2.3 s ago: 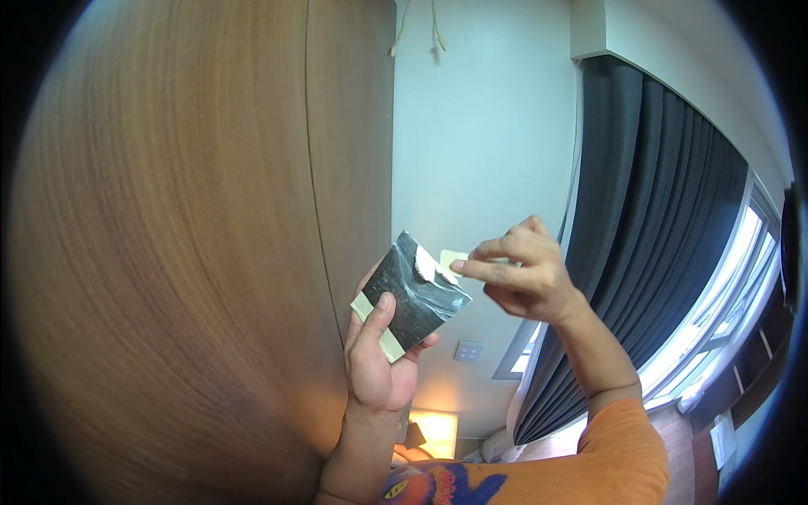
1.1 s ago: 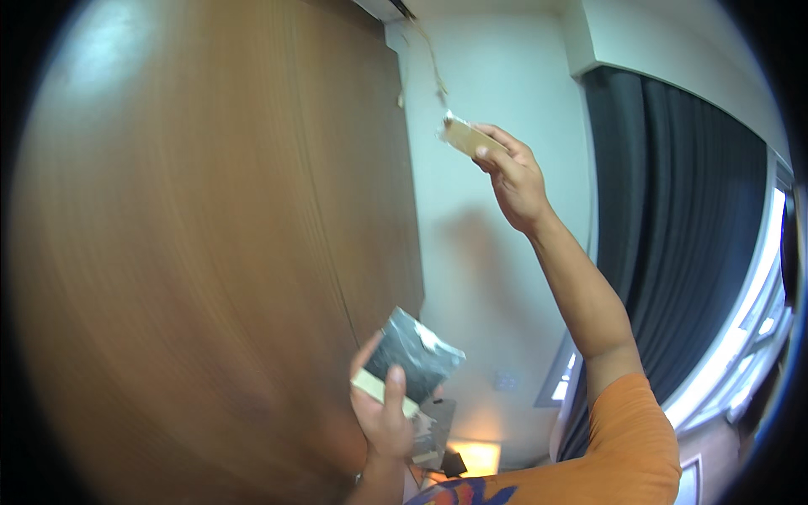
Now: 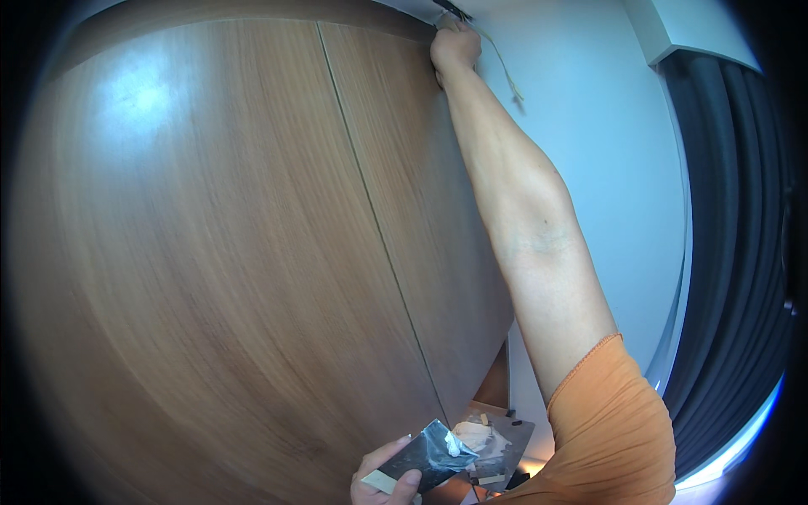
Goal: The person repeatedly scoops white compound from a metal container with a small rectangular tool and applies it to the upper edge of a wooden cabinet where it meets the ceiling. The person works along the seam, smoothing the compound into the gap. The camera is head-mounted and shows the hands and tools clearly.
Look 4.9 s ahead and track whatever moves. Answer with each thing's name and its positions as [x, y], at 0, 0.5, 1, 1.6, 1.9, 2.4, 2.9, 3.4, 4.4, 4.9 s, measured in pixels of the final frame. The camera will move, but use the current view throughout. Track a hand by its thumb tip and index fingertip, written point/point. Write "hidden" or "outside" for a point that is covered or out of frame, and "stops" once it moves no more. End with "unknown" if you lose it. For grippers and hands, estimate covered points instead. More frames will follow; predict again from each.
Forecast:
wide metal scraper with cream grip: [420, 461] [419, 459] [418, 458] [418, 460] [419, 461] [421, 461] [420, 457] [461, 435] outside outside
small cream plastic spatula: [446, 21] [425, 18] [400, 10] [439, 22] [442, 18] [417, 8] [426, 25] [518, 404] [493, 500] [490, 481]
left hand: [418, 469]/[401, 436] [416, 467]/[402, 437] [416, 466]/[400, 433] [416, 468]/[400, 437] [418, 470]/[403, 436] [420, 471]/[402, 435] [418, 467]/[404, 431] [433, 440]/[444, 408] outside/[470, 503] outside
right hand: [447, 31]/[454, 22] [411, 18]/[424, 12] [392, 11]/[404, 8] [435, 29]/[439, 23] [440, 29]/[450, 21] [413, 14]/[417, 0] [421, 39]/[421, 20] [529, 419]/[511, 388] outside/[488, 493] [511, 486]/[488, 489]

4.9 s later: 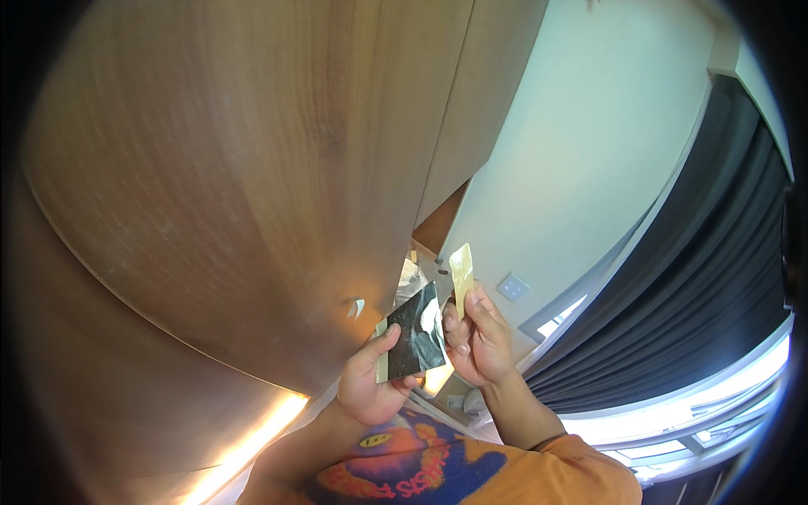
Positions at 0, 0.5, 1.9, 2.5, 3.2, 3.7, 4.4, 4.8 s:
wide metal scraper with cream grip: [412, 335] [400, 321] [398, 307] [387, 319] [406, 328] [420, 330] [424, 335] [400, 339]
small cream plastic spatula: [462, 278] [471, 294] [495, 319] [471, 324] [487, 319] [474, 325] [465, 302] [490, 322]
left hand: [389, 326]/[410, 318] [377, 313]/[392, 307] [390, 323]/[374, 281] [380, 337]/[357, 298] [404, 345]/[393, 312] [405, 336]/[406, 300] [405, 345]/[414, 305] [387, 341]/[390, 300]
right hand: [481, 290]/[458, 287] [482, 306]/[472, 300] [502, 329]/[503, 317] [479, 334]/[479, 319] [486, 323]/[487, 312] [477, 340]/[468, 318] [468, 324]/[457, 303] [500, 346]/[477, 333]

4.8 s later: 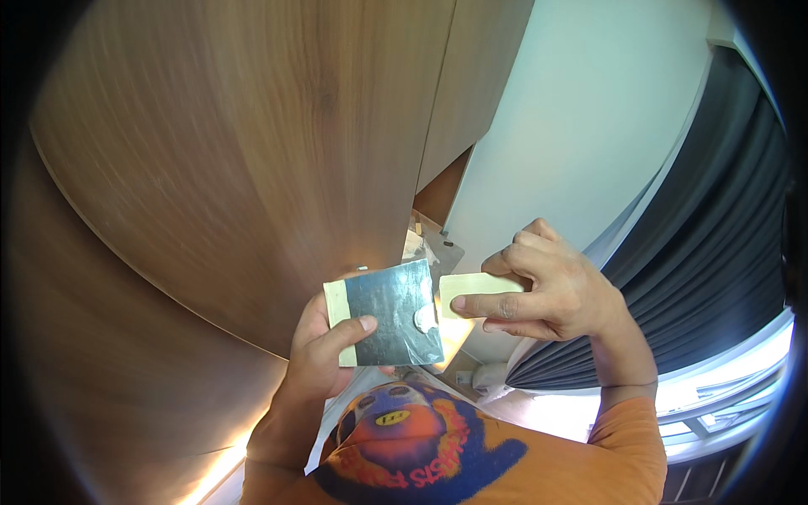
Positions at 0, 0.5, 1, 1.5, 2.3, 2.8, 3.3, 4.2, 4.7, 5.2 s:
wide metal scraper with cream grip: [385, 316] [383, 319] [362, 322] [344, 340] [350, 311] [337, 316] [324, 321] [338, 315] stops
small cream plastic spatula: [480, 294] [460, 309] [589, 65] hidden hidden hidden hidden hidden hidden hidden
left hand: [368, 318]/[374, 274] [370, 320]/[377, 281] [344, 332]/[351, 283] [336, 325]/[332, 300] [344, 294]/[337, 273] [346, 296]/[338, 273] [346, 297]/[338, 274] [357, 287]/[349, 264] [363, 280]/[356, 256] [371, 272]/[366, 248]
right hand: [492, 321]/[465, 308] [480, 330]/[446, 320] [622, 73]/[585, 56] unknown

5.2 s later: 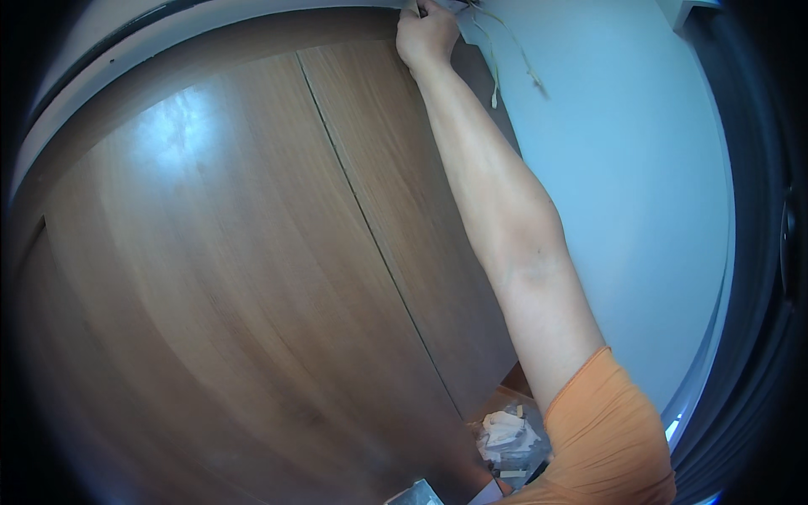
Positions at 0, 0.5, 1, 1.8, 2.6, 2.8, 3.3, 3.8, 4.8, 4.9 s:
wide metal scraper with cream grip: [415, 497] [463, 466] [502, 440] [499, 442] [500, 440] [493, 432] [465, 425] [459, 432] [479, 433] [479, 434]
small cream plastic spatula: [414, 8] [441, 13] [432, 7] [470, 22] [443, 18] [526, 122] [509, 429] [532, 405] [472, 32] [461, 22]
left hand: [443, 472]/[443, 453] [466, 455]/[470, 434] [495, 449]/[502, 427] [496, 446]/[507, 424] [495, 443]/[504, 423] [481, 436]/[489, 412] [432, 425]/[455, 394] [438, 433]/[457, 395] [467, 433]/[478, 408] [469, 436]/[479, 413]
right hand: [414, 6]/[414, 7] [442, 14]/[440, 16] [423, 8]/[427, 4] [471, 19]/[476, 18] [449, 21]/[450, 9] [528, 130]/[526, 106] [536, 436]/[496, 432] [553, 415]/[530, 411] [474, 38]/[474, 30] [463, 25]/[464, 19]

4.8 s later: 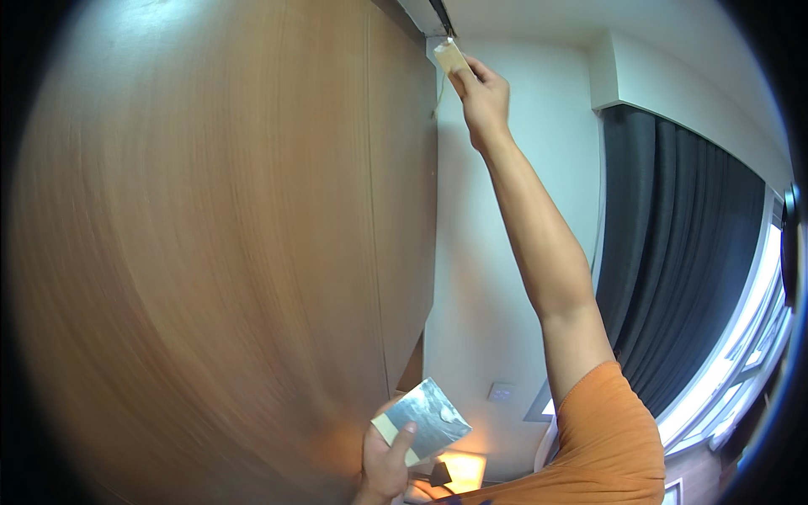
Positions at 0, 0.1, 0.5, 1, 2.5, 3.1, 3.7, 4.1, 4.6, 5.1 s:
small cream plastic spatula: [453, 62] [438, 48] [432, 36] [434, 27] [429, 33] [429, 30] [426, 21] [425, 17] [426, 12] [428, 9]
right hand: [456, 68]/[452, 61] [441, 52]/[439, 47] [436, 32]/[435, 33] [440, 20]/[435, 26] [428, 36]/[435, 29] [425, 31]/[435, 25] [420, 22]/[430, 13] [428, 22]/[435, 13] [412, 12]/[424, 28] [399, 7]/[430, 28]

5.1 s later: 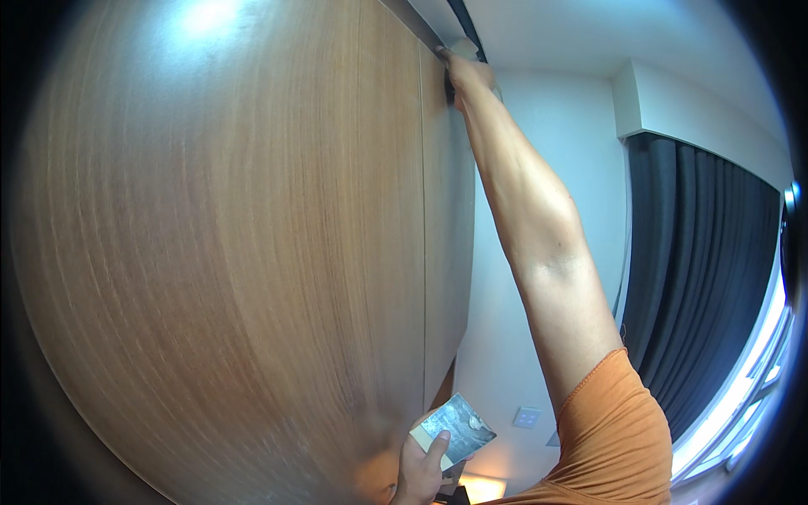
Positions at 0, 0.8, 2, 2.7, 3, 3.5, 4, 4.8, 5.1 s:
wide metal scraper with cream grip: [452, 432] [454, 431] [450, 432] [459, 428] [497, 422] [501, 394] [466, 402] [453, 427] [445, 424]
small cream plastic spatula: [463, 49] [508, 126] [502, 398] [514, 415] [529, 390] [531, 377] [503, 387] [484, 396] [497, 386]
left hand: [445, 435]/[444, 418] [446, 433]/[444, 414] [432, 428]/[432, 407] [455, 440]/[431, 422] [498, 425]/[483, 408] [492, 394]/[482, 380] [458, 402]/[452, 387] [440, 427]/[444, 408] [433, 423]/[433, 404]
right hand: [438, 48]/[466, 67] [512, 125]/[493, 124] [514, 408]/[499, 393] [517, 411]/[509, 414] [533, 386]/[522, 390] [538, 383]/[526, 375] [514, 394]/[498, 383] [496, 399]/[483, 390] [506, 394]/[493, 380]

